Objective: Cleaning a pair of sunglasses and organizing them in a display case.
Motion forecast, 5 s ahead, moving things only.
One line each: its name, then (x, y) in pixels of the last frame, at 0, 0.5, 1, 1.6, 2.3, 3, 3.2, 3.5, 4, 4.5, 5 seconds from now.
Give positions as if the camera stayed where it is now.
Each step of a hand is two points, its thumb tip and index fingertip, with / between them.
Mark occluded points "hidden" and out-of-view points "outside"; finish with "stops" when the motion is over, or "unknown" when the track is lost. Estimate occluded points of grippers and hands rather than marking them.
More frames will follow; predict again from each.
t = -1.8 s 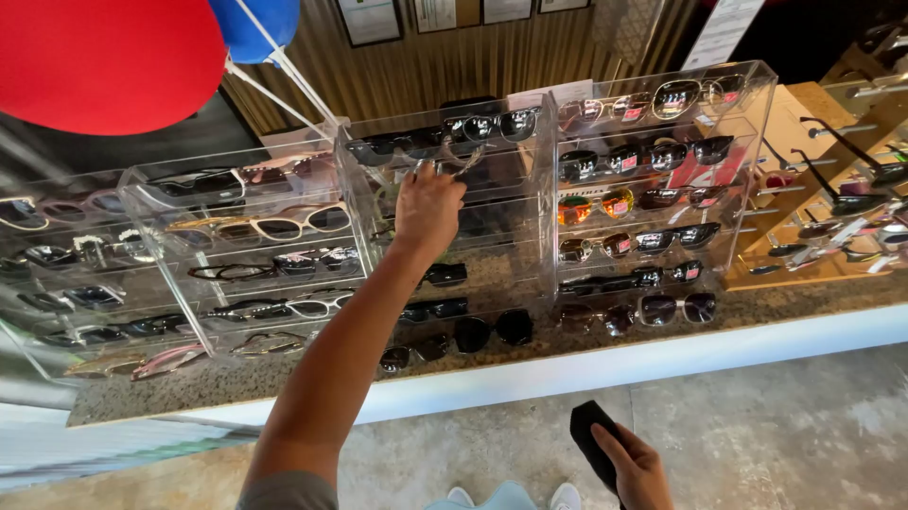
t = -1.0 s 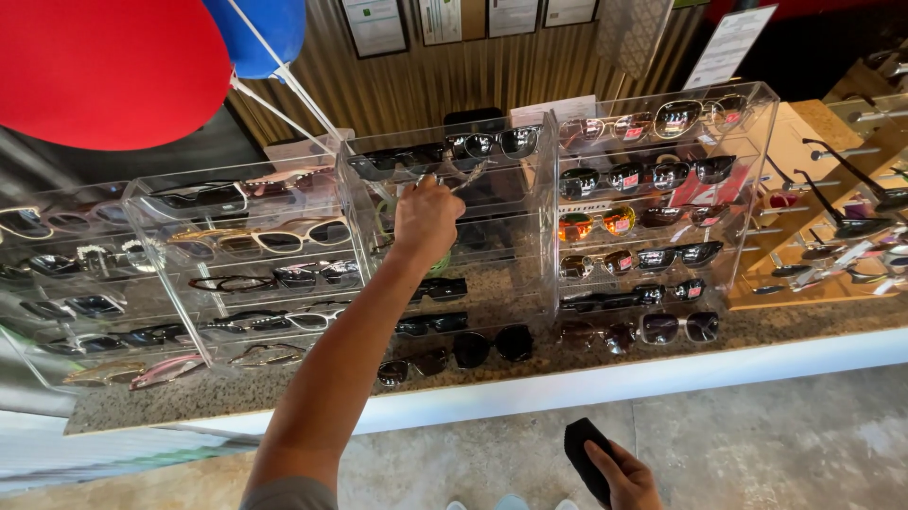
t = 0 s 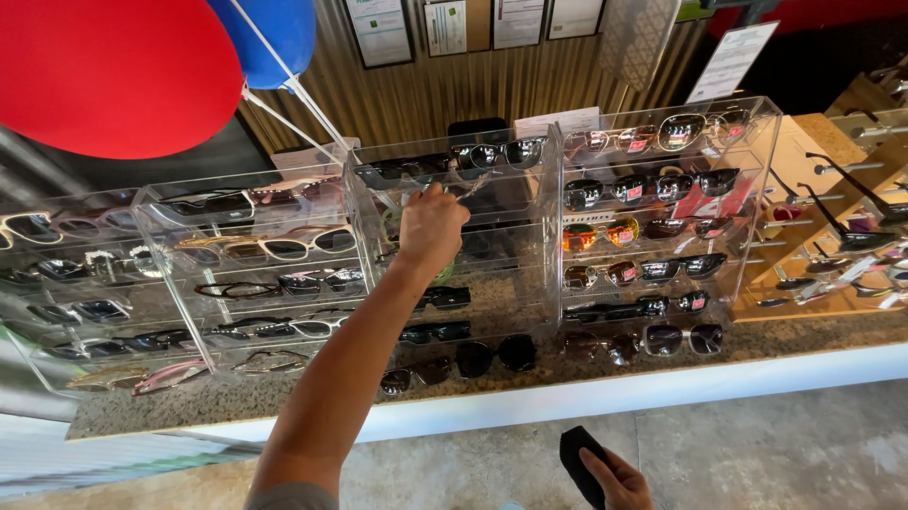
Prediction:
black cleaning cloth: (582, 459) (578, 460) (578, 459) (576, 459) (574, 462) (573, 465) (573, 464) (572, 462) (585, 404) (513, 432) outside
clear acrylic shelf tray: (454, 195) (453, 195) (452, 196) (452, 197) (454, 197) (454, 197) (455, 195) (455, 193) (451, 255) (305, 478) outside
left hand: (448, 222)/(459, 226) (445, 222)/(457, 226) (445, 224)/(459, 224) (443, 224)/(459, 224) (444, 225)/(458, 226) (445, 221)/(460, 222) (454, 214)/(461, 221) (448, 217)/(462, 215) (436, 280)/(447, 272) outside/(307, 508) outside
right hand: (591, 453)/(585, 445) (587, 454)/(582, 444) (587, 452)/(581, 443) (584, 451)/(578, 444) (584, 455)/(577, 448) (580, 456)/(575, 449) (580, 456)/(575, 449) (580, 455)/(573, 448) (584, 401)/(583, 389) (520, 430)/(516, 418) outside

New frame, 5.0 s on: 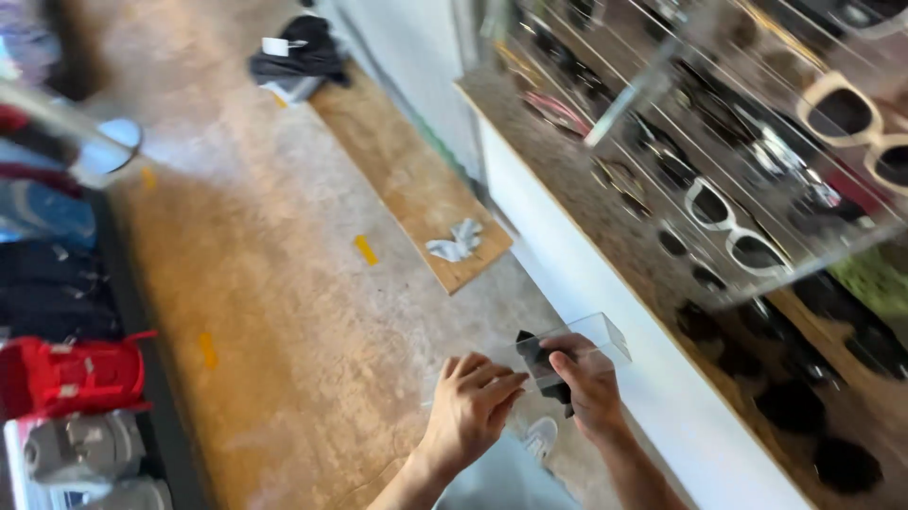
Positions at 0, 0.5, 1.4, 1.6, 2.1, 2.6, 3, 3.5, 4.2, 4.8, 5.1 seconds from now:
black cleaning cloth: (542, 368) (488, 300) (452, 223) (445, 221) (457, 218) stops
clear acrylic shelf tray: (536, 366) (414, 289) (292, 254) (309, 294) (287, 241) (249, 138) (236, 139) (264, 140) (272, 142) (277, 167) (277, 176)
grey-white rag: (455, 241) (455, 241) (455, 241) (455, 241) (456, 239) (341, 200) (349, 138) (353, 243) (379, 252) (375, 196) (385, 177)
left hand: (519, 397)/(521, 375) (376, 347)/(368, 312) (274, 275)/(268, 270) (287, 325)/(281, 319) (262, 271)/(267, 270) (214, 200)/(229, 180) (247, 183)/(220, 151) (274, 196)/(242, 157) (272, 203)/(254, 160) (274, 215)/(263, 179) (269, 215)/(253, 180)
right hand: (555, 355)/(548, 346) (457, 250)/(446, 264) (414, 188)/(415, 185) (411, 200)/(421, 186) (406, 216)/(414, 203) (256, 172)/(243, 147) (265, 129)/(266, 98) (291, 197)/(248, 195) (328, 210)/(277, 211) (337, 174)/(312, 166) (372, 160)/(327, 128)

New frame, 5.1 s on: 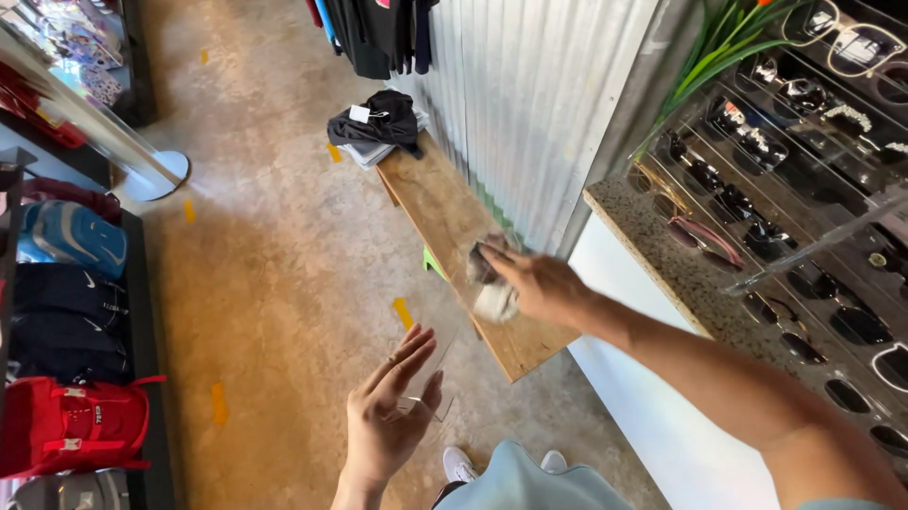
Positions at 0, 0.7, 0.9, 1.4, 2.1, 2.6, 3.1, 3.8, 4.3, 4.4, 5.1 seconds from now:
clear acrylic shelf tray: (457, 334) (450, 305) (447, 312) (454, 300) (453, 321) (432, 324) (437, 320) (440, 327) (487, 264) (471, 266) (493, 256)
grey-white rag: (492, 278) (462, 355) (504, 287) (559, 264) (506, 264) (450, 343) (450, 340) (518, 256) (457, 361) (490, 276) (523, 200)
left hand: (438, 379)/(434, 341) (436, 364)/(424, 325) (430, 365)/(415, 328) (417, 368)/(400, 328) (436, 403)/(449, 378) (425, 381)/(407, 339) (422, 392)/(328, 359) (392, 384)/(376, 352) (413, 360)/(431, 332) (408, 363)/(435, 331) (481, 370)/(462, 337)
right hand: (523, 290)/(478, 248) (485, 357)/(446, 314) (508, 282)/(484, 265) (554, 258)/(543, 245) (517, 239)/(496, 225) (466, 336)/(423, 312) (459, 317)/(432, 318) (526, 277)/(523, 235) (468, 389)/(455, 351) (479, 301)/(496, 254) (525, 215)/(520, 213)

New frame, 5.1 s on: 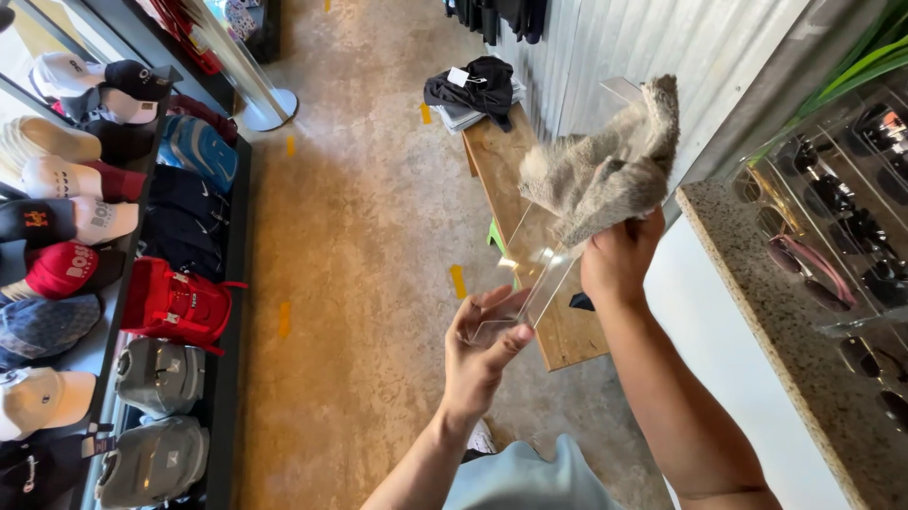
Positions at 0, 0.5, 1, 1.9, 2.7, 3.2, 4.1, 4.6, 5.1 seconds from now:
black cleaning cloth: (582, 302) (582, 302) (582, 302) (582, 302) (582, 302) (582, 302) (583, 312) (565, 360) (729, 394)
clear acrylic shelf tray: (559, 220) (443, 167) (526, 161) (536, 230) (464, 242) (422, 292) (415, 362) (542, 246) (776, 316)
grey-white rag: (603, 170) (484, 329) (520, 330) (540, 313) (475, 259) (492, 288) (531, 243) stops
left hand: (522, 324)/(510, 293) (425, 250)/(471, 242) (491, 270)/(513, 257) (514, 343)/(508, 321) (431, 291)/(423, 262) (396, 324)/(389, 302) (381, 400)/(377, 381) unknown
right hand: (601, 186)/(596, 185) (499, 334)/(491, 306) (516, 301)/(525, 308) (528, 336)/(523, 317) (485, 287)/(489, 249) (510, 317)/(506, 312) (558, 296)/(556, 291) (582, 266)/(553, 275) (822, 331)/(766, 335)

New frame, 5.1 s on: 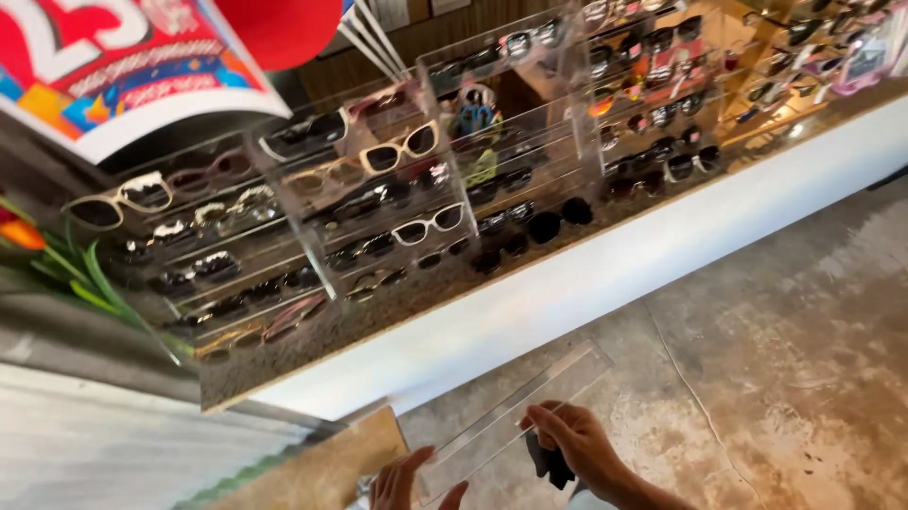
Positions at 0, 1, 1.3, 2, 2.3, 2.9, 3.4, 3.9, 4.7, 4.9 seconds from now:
black cleaning cloth: (549, 459) (758, 437) (766, 436) (798, 465) (802, 464) (807, 466) (836, 456) (826, 445) (818, 438) (816, 436)
clear acrylic shelf tray: (511, 418) (781, 349) (790, 346) (790, 348) (791, 348) (786, 341) (785, 337) (783, 333) stops
right hand: (530, 407)/(518, 431) (856, 384)/(842, 412) (852, 367)/(840, 401) (868, 395)/(840, 389) (876, 401)/(856, 390) (882, 407)/(872, 392) (907, 401)/outside (888, 392)/outside (888, 385)/(903, 368) (889, 384)/(900, 368)

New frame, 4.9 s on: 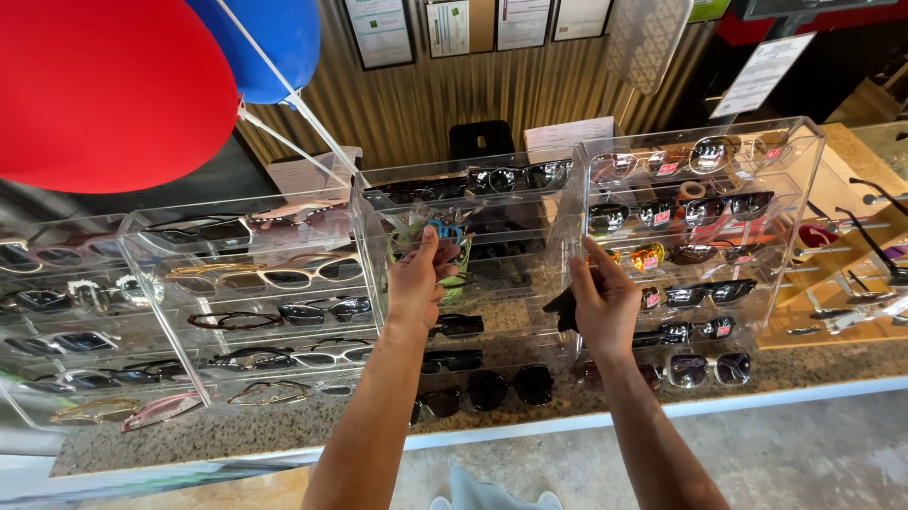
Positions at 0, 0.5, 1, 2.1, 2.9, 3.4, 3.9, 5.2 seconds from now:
black cleaning cloth: (562, 307) (559, 307) (558, 307) (556, 304) (553, 289) (556, 282) (571, 282) (608, 281)
left hand: (428, 233)/(443, 245) (428, 235)/(441, 244) (426, 234)/(440, 247) (424, 238)/(440, 247) (425, 236)/(442, 244) (432, 239)/(449, 244) (439, 239)/(455, 246) (444, 236)/(462, 252)
right hand: (576, 264)/(587, 240) (575, 262)/(585, 240) (574, 264)/(584, 239) (572, 260)/(580, 237) (564, 244)/(579, 238) (571, 235)/(585, 240) (584, 218)/(600, 246) (601, 207)/(624, 235)

